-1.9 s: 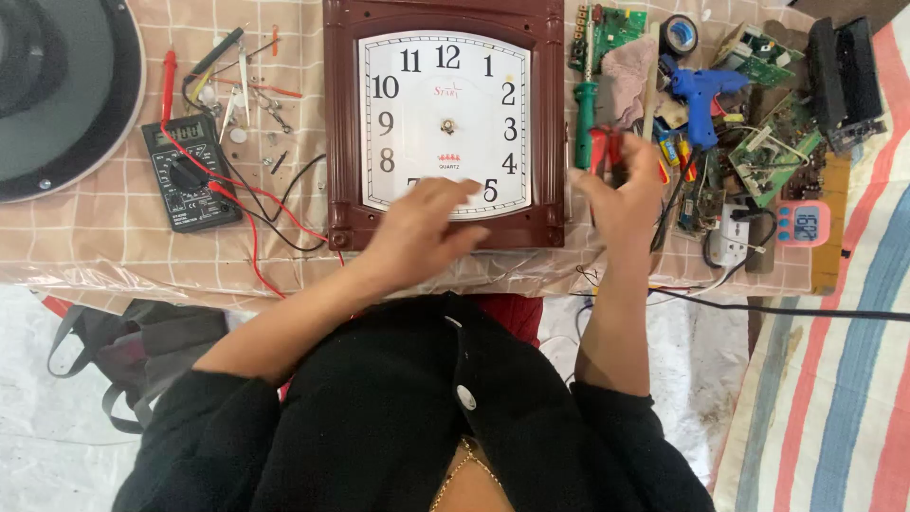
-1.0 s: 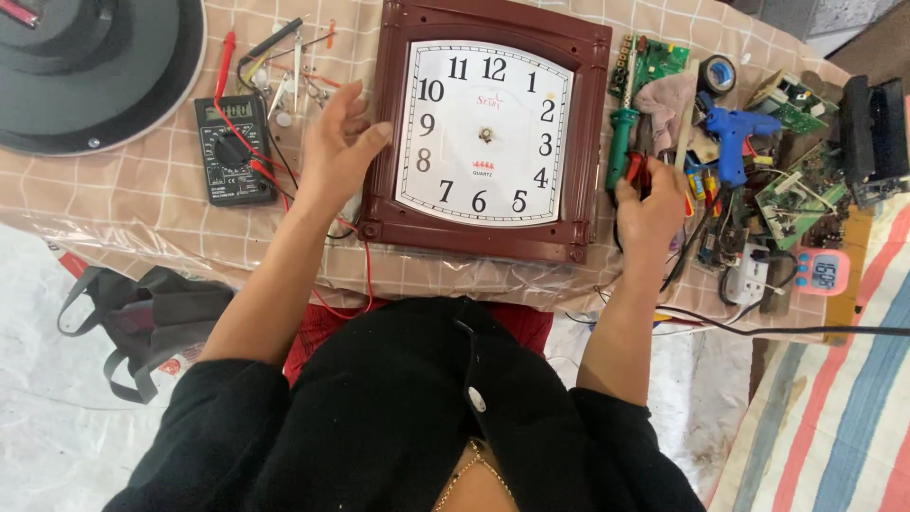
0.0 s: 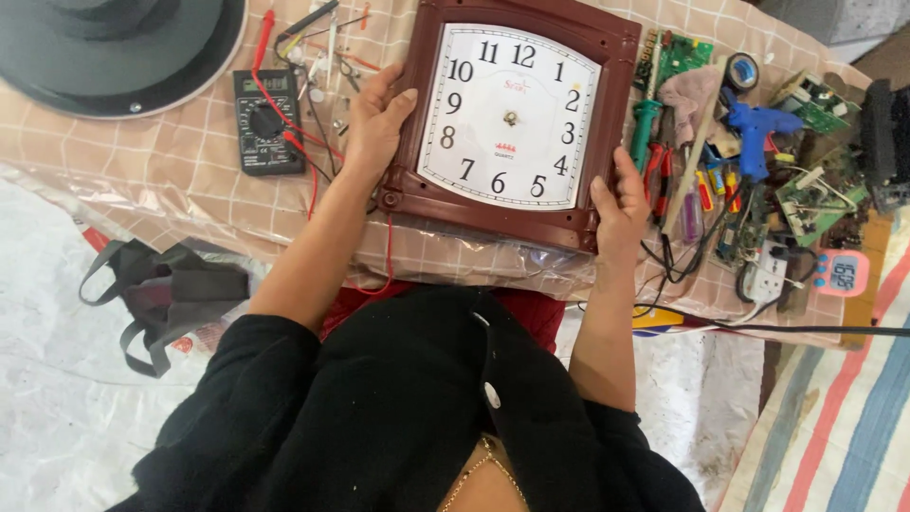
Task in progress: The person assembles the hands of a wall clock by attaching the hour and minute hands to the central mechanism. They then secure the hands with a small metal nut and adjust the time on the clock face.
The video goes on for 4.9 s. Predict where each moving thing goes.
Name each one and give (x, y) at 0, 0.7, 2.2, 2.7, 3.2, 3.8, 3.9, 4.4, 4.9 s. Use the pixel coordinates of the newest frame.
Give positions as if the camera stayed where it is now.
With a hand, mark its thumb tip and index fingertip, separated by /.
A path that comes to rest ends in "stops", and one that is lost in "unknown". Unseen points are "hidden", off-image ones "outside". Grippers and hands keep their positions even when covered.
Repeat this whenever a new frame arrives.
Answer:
left hand: (410, 92)/(404, 66) (409, 95)/(404, 66) (416, 107)/(384, 50) (425, 114)/(422, 76) (424, 108)/(427, 87) (416, 114)/(391, 83) (416, 113)/(393, 81) (414, 118)/(389, 78) (253, 72)/(203, 29)

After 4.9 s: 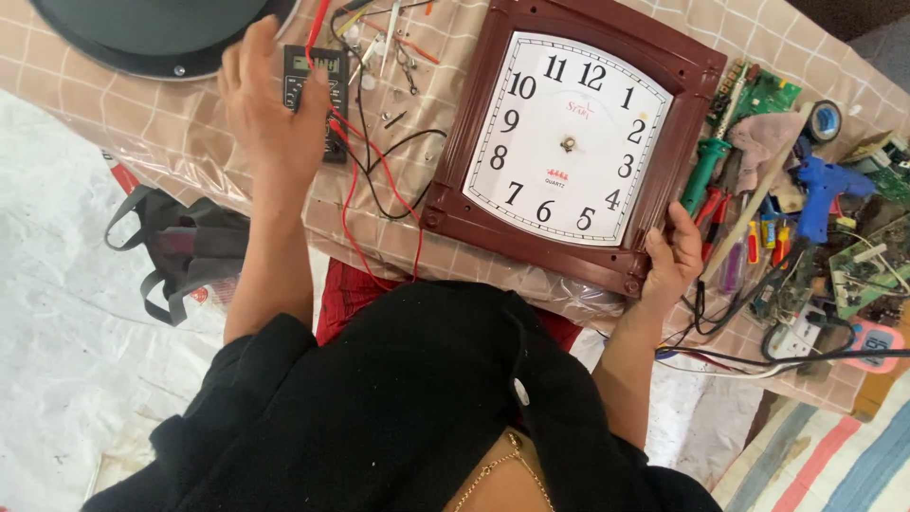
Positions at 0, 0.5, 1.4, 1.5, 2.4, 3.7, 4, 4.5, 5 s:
black digital multimeter: (316, 104) (317, 101) (308, 89) (308, 90) (301, 92) stops
black clock hour hand: (407, 70) (407, 70) (407, 70) (407, 70) (407, 70) (416, 62) (452, 28) (517, 104) (568, 162)
left hand: (317, 72)/(271, 22) (355, 135)/(284, 56) (334, 124)/(285, 51) (332, 108)/(287, 45) (390, 61)/(384, 42) (394, 68)/(393, 65) (440, 45)/(423, 40) (510, 113)/(502, 112) (560, 179)/(559, 169)
right hand: (654, 232)/(679, 209) (652, 231)/(679, 208) (654, 232)/(680, 209) (654, 233)/(680, 209) (655, 230)/(681, 207) (658, 232)/(682, 208) (657, 232)/(683, 209) (656, 231)/(678, 211) (587, 207)/(609, 179)

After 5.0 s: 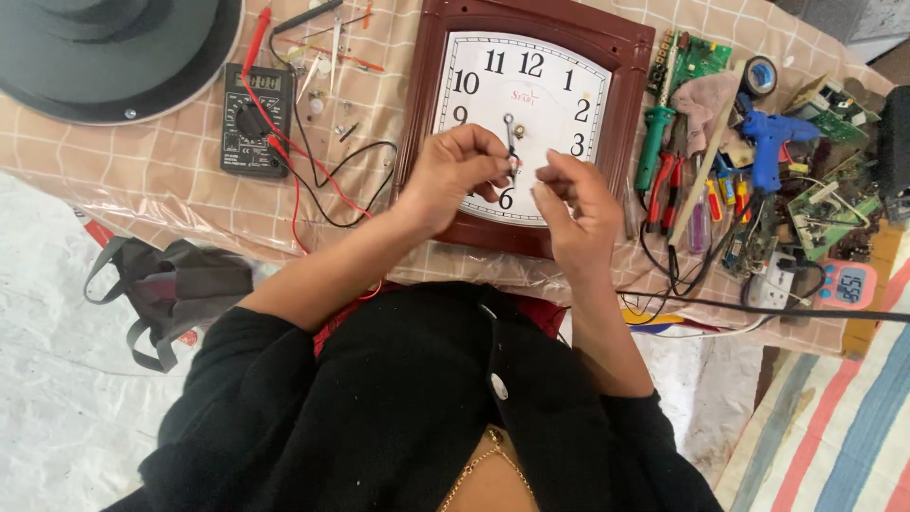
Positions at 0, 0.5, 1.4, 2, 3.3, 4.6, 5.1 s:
black clock hour hand: (510, 146) (560, 144) (548, 135) (547, 133) (553, 118) (550, 128) (550, 128)
left hand: (507, 164)/(505, 155) (517, 169)/(517, 150) (504, 163)/(515, 121) stops
right hand: (535, 186)/(550, 155) (560, 153)/(558, 157) (550, 134)/(549, 138) (550, 132)/(549, 137) (543, 122)/(555, 106) (535, 132)/(533, 122) (532, 130)/(531, 121)

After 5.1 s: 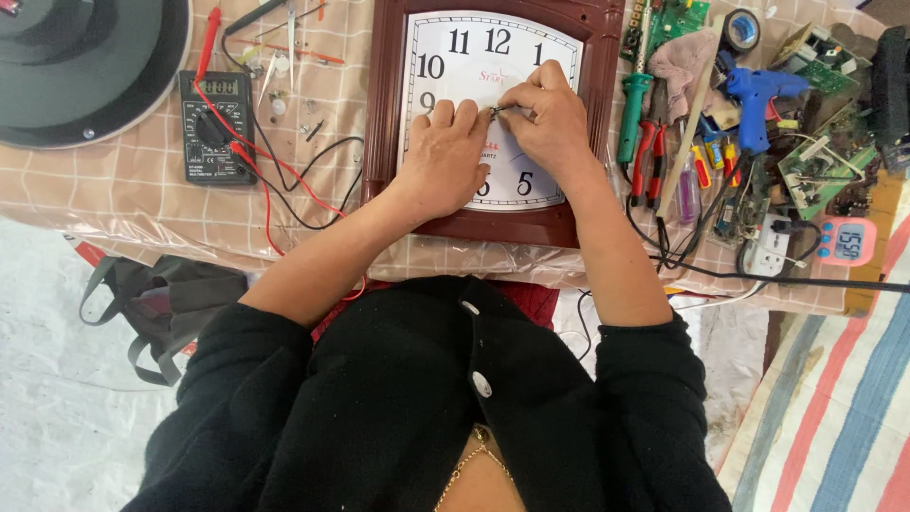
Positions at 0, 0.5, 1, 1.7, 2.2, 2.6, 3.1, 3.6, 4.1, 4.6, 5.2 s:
right hand: (503, 112)/(500, 103) (506, 113)/(500, 104) (505, 109)/(497, 104) (504, 114)/(496, 104) (503, 115)/(496, 106) (502, 117)/(498, 111) (502, 115)/(501, 109) (503, 114)/(499, 107) (503, 114)/(500, 108) (507, 115)/(500, 103) (519, 127)/(499, 104)

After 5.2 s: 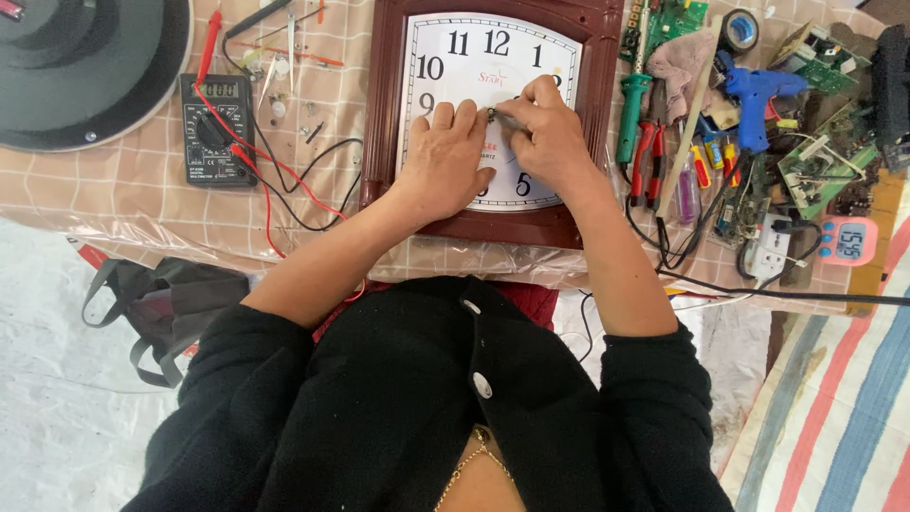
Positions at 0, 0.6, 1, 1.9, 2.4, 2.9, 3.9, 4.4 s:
right hand: (517, 129)/(498, 105) (514, 129)/(499, 107) (511, 128)/(499, 101) (515, 138)/(501, 108) (514, 139)/(495, 112) (516, 142)/(495, 107) (503, 143)/(496, 110) (500, 145)/(496, 108)

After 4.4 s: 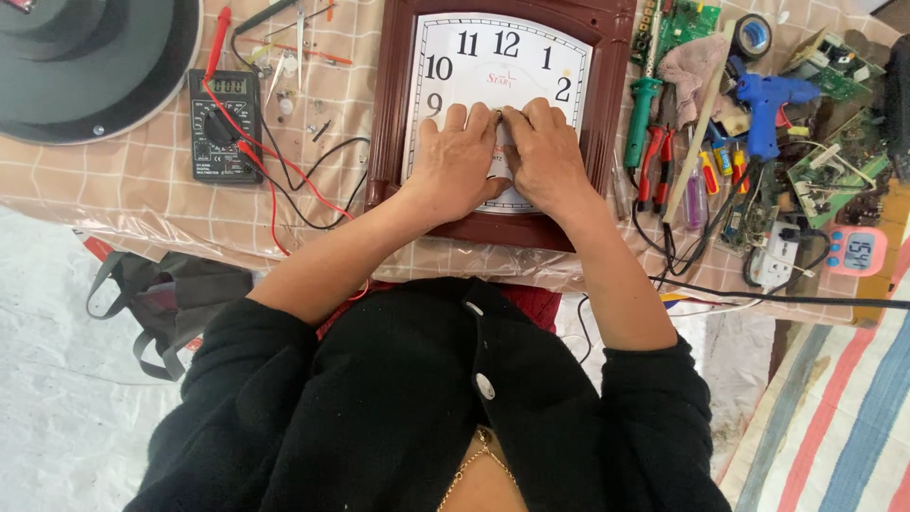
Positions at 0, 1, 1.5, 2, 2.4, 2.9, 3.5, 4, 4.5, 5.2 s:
left hand: (503, 186)/(487, 123) (491, 137)/(490, 103) (491, 109)/(494, 112) (501, 104)/(494, 112) (500, 108)/(495, 111) (500, 112)/(496, 112) (504, 110)/(502, 105) (483, 124)/(505, 109) (493, 117)/(504, 102) (262, 39)/(261, 46)
right hand: (509, 147)/(506, 110) (498, 205)/(510, 167) (485, 225)/(498, 189) stops

